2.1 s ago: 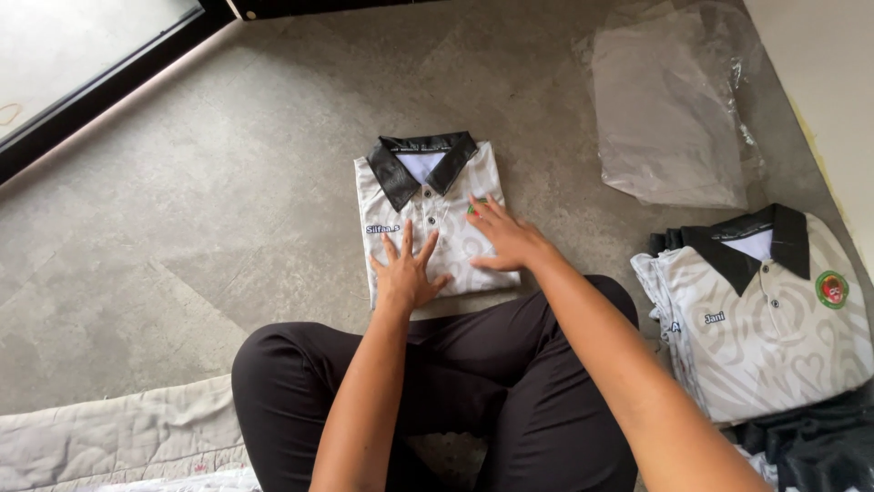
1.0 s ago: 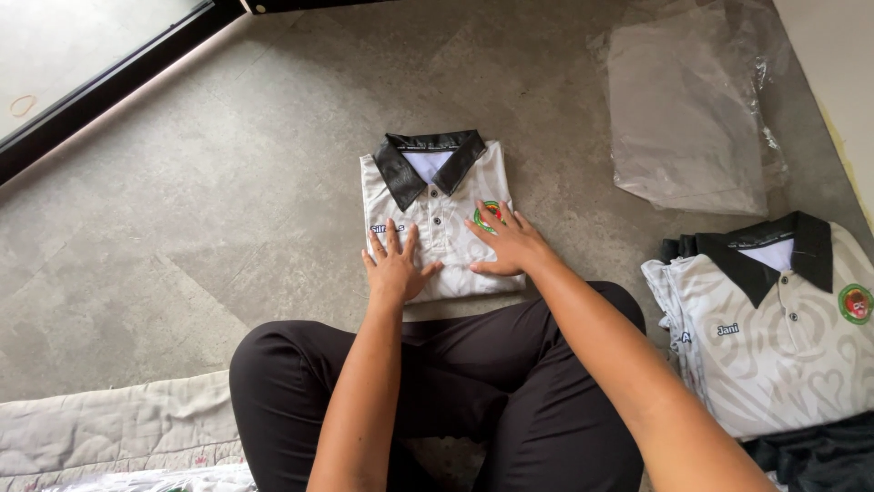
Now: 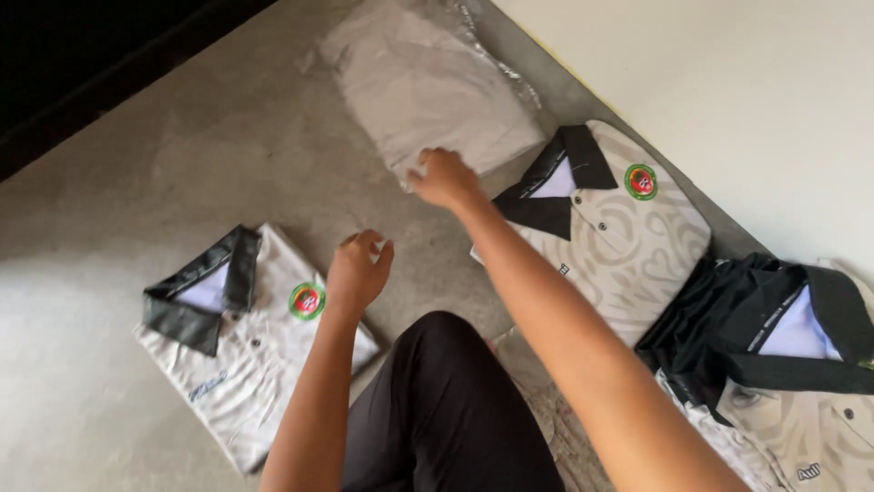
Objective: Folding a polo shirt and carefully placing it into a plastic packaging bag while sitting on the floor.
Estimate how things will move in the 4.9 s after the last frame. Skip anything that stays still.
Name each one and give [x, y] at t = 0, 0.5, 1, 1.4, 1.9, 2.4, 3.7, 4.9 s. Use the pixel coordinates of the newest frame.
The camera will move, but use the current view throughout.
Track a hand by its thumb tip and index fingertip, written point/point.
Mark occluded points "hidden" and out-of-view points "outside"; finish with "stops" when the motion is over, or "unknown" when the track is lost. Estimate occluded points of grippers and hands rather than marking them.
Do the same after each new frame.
clear plastic packaging bag: hidden [388, 133] [382, 131] [362, 152] [310, 196] [299, 182] [292, 197] [317, 248]
left hand: [388, 246]/[380, 243] [400, 236]/[395, 261] [358, 230]/[363, 234] [317, 252]/[323, 260] [274, 291]/[274, 296] [277, 292]/[274, 293] [361, 284]/[349, 275] [262, 300]/[257, 292]
right hand: [410, 176]/[422, 168] [495, 152]/[514, 125] [485, 155]/[485, 161] [468, 178]/[468, 179] [418, 205]/[424, 208] [421, 210]/[421, 209] [410, 233]/[408, 217] [419, 197]/[421, 156]

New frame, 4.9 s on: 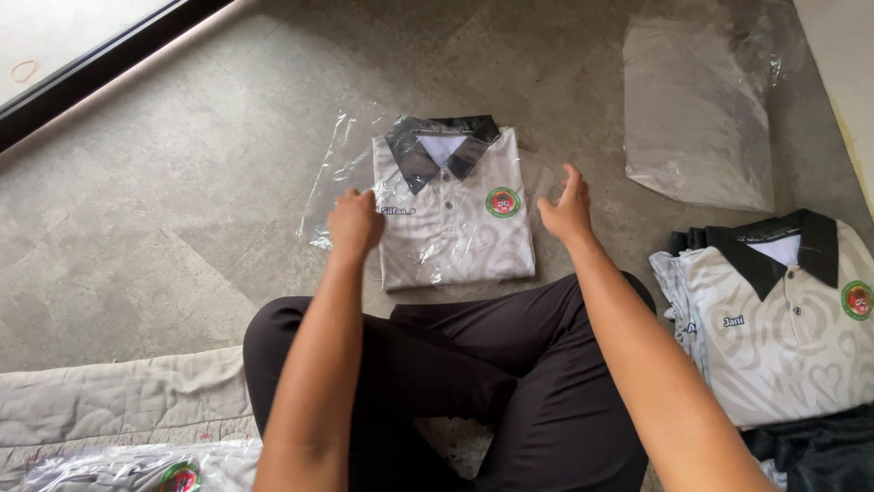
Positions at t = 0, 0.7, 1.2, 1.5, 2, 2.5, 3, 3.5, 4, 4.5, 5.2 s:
clear plastic packaging bag: [437, 198] [423, 203] [419, 209] [427, 200] [448, 192] [443, 163] [425, 190] [422, 195] [421, 213] [423, 230] [416, 218]
left hand: [371, 215]/[370, 208] [301, 222]/[315, 219] [297, 234]/[322, 218] [302, 231]/[318, 198] [338, 206]/[335, 169] [318, 174]/[324, 182] [307, 166]/[312, 174] [294, 173]/[297, 181] [302, 178]/[304, 173] [313, 216]/[311, 195] [291, 180]/[293, 180]
right hand: [546, 202]/[567, 167] [506, 247]/[501, 225] [516, 227]/[513, 232] [530, 215]/[525, 224] [547, 203]/[544, 214] [605, 159]/[538, 185] [545, 204]/[524, 188] [537, 209]/[554, 172] [550, 176]/[533, 161] [549, 174]/[534, 166] [548, 178]/[543, 157]

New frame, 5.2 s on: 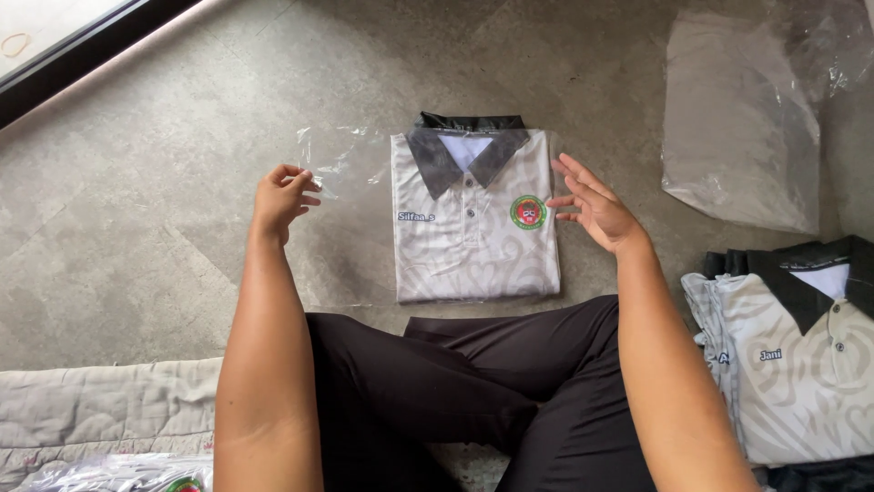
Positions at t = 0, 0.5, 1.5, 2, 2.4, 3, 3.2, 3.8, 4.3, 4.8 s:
white polo shirt with black collar: [474, 212] [474, 212] [474, 212] [474, 212] [473, 203] [483, 198] [484, 197] [537, 188] [545, 194] [544, 194]
clear plastic packaging bag: [430, 216] [427, 221] [431, 229] [393, 227] [347, 226] [336, 229] [343, 228] [332, 234] [342, 236] [344, 233]
left hand: [306, 176]/[308, 176] [308, 177]/[309, 179] [434, 217]/[433, 183] [413, 255]/[419, 198] [374, 226]/[367, 180] [387, 222]/[355, 173] [391, 222]/[361, 174] [400, 232]/[375, 178] [422, 256]/[409, 190] [424, 251]/[412, 184]
right hand: [566, 178]/[562, 156] [548, 199]/[543, 196] [564, 191]/[556, 188] [558, 202]/[556, 185] [491, 247]/[479, 207] [488, 265]/[469, 227] [485, 263]/[469, 223] [496, 201]/[528, 178] stops

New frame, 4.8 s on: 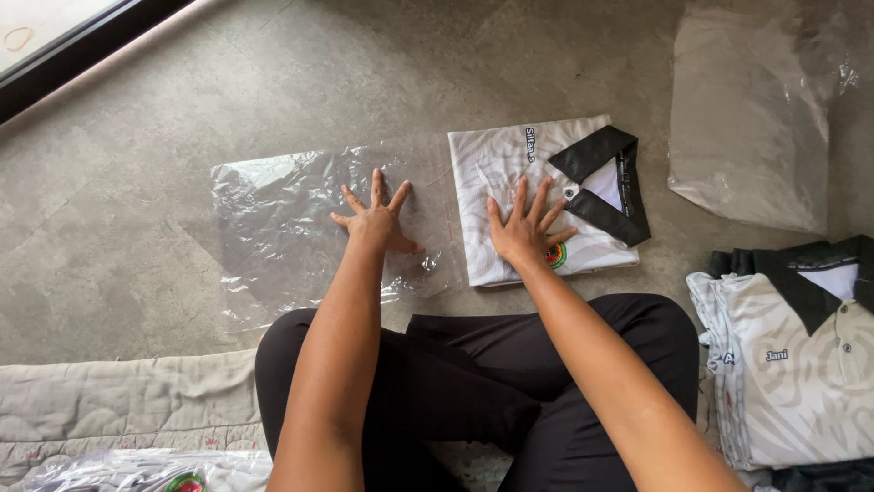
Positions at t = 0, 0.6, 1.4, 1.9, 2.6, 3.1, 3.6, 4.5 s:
white polo shirt with black collar: [546, 201] [551, 206] [556, 218] [549, 220] [530, 236] [542, 234] [544, 239] [537, 241]
left hand: [417, 252]/[404, 185] [435, 236]/[431, 185] [524, 273]/[526, 231] [500, 263]/[513, 225] [467, 269]/[464, 235] [457, 226]/[471, 199] [471, 227]/[475, 218] [473, 288]/[479, 256]
right hand: [491, 200]/[523, 181] [506, 190]/[532, 168] [533, 158]/[541, 126] [547, 175]/[544, 165] [525, 248]/[518, 230] [532, 247]/[529, 225] [533, 245]/[530, 224] [542, 274]/[542, 263]

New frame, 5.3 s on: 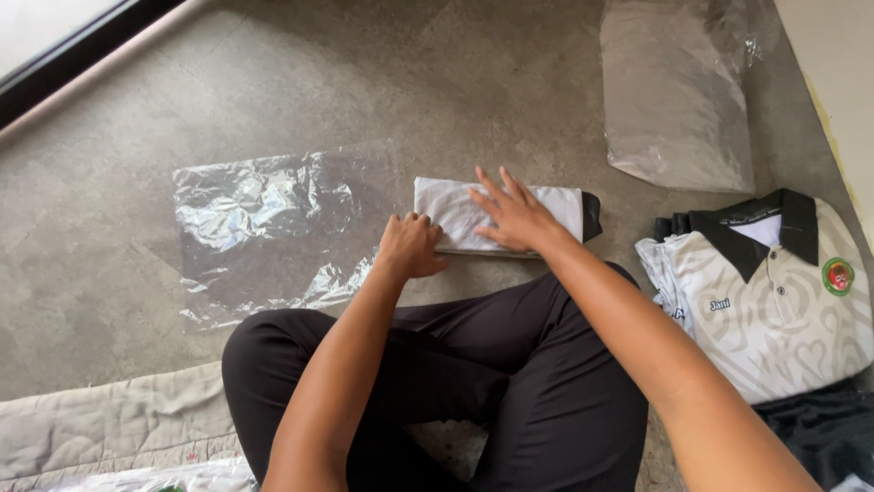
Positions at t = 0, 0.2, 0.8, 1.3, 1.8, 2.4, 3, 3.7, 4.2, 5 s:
white polo shirt with black collar: [503, 219] [501, 218] [499, 215] [498, 206] [498, 203] [501, 198] [495, 191] [506, 192] [495, 199] [495, 194]
left hand: [439, 258]/[431, 237] [455, 229]/[444, 204] [461, 239]/[451, 195] [452, 227]/[443, 188] [439, 248]/[448, 212] [443, 234]/[446, 211] [444, 203]/[437, 200] [442, 186]/[434, 171] [432, 175]/[423, 169] [416, 173]/[404, 160]
right hand: [478, 231]/[471, 190] [469, 238]/[469, 193] [472, 230]/[471, 192] [524, 191]/[540, 163] [576, 158]/[580, 167] [529, 168]/[530, 158] [504, 236]/[484, 190] [535, 189]/[510, 153] [506, 223]/[473, 199] [525, 198]/[485, 191]

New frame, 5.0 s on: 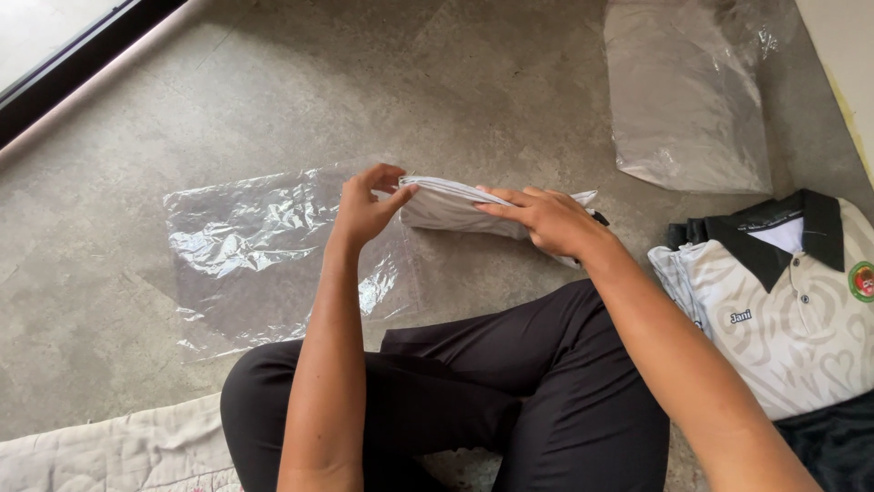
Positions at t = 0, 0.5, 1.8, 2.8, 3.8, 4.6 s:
white polo shirt with black collar: [494, 213] [499, 201] [490, 181] [486, 205] [503, 183] [492, 200]
clear plastic packaging bag: [289, 257] [290, 248] [286, 226] [328, 202] [354, 128] [350, 179]
left hand: [415, 190]/[404, 176] [415, 227]/[403, 220] [376, 169]/[376, 168] [412, 166]/[412, 168] [445, 178]/[446, 165] [466, 186]/[473, 178]
right hand: [525, 218]/[484, 210] [534, 212]/[489, 200] [528, 199]/[492, 186] [519, 218]/[481, 208] [534, 198]/[492, 177] [517, 212]/[480, 205]

